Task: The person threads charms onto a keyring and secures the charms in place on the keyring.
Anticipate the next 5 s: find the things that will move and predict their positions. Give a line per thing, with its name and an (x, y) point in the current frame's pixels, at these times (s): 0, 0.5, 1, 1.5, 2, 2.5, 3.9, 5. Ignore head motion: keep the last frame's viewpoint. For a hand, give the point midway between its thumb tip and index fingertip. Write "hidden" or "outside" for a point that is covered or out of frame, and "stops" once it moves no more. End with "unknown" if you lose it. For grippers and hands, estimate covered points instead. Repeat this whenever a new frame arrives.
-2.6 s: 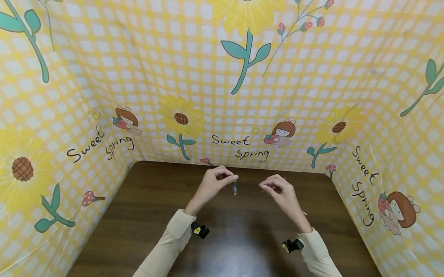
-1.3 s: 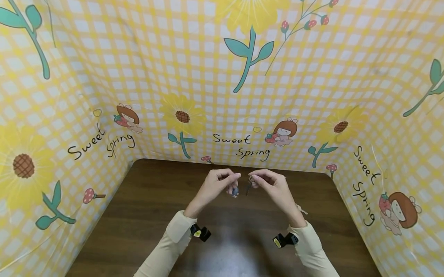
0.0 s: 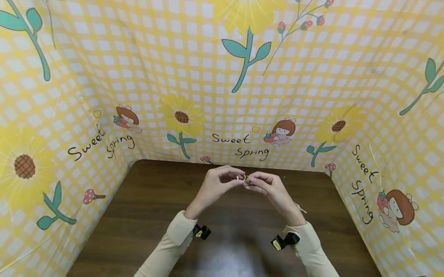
small metal key charm: (247, 182) (245, 185) (245, 185) (241, 186) (239, 189) (243, 188) stops
right hand: (241, 178) (240, 178) (241, 180) (240, 182) (237, 184) (236, 187) (235, 181) (239, 178)

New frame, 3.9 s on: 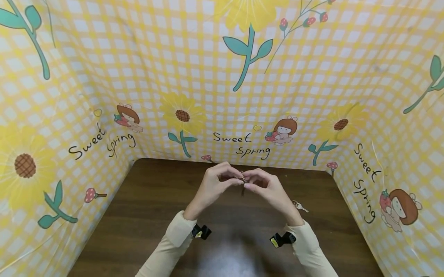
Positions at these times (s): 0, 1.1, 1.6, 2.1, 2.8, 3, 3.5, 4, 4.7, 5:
keyring with blue charm: (242, 181) (240, 178) (239, 184) (239, 181) (238, 183) (238, 183) (240, 183) (241, 182) (244, 185) (251, 190)
small metal key charm: (243, 188) (245, 187) (243, 187) (245, 188) (246, 182) (249, 188) (248, 186) (250, 183) (254, 189) (254, 188)
right hand: (237, 180) (240, 177) (237, 183) (240, 182) (240, 175) (242, 176) (241, 177) (244, 173) (242, 176) (247, 178)

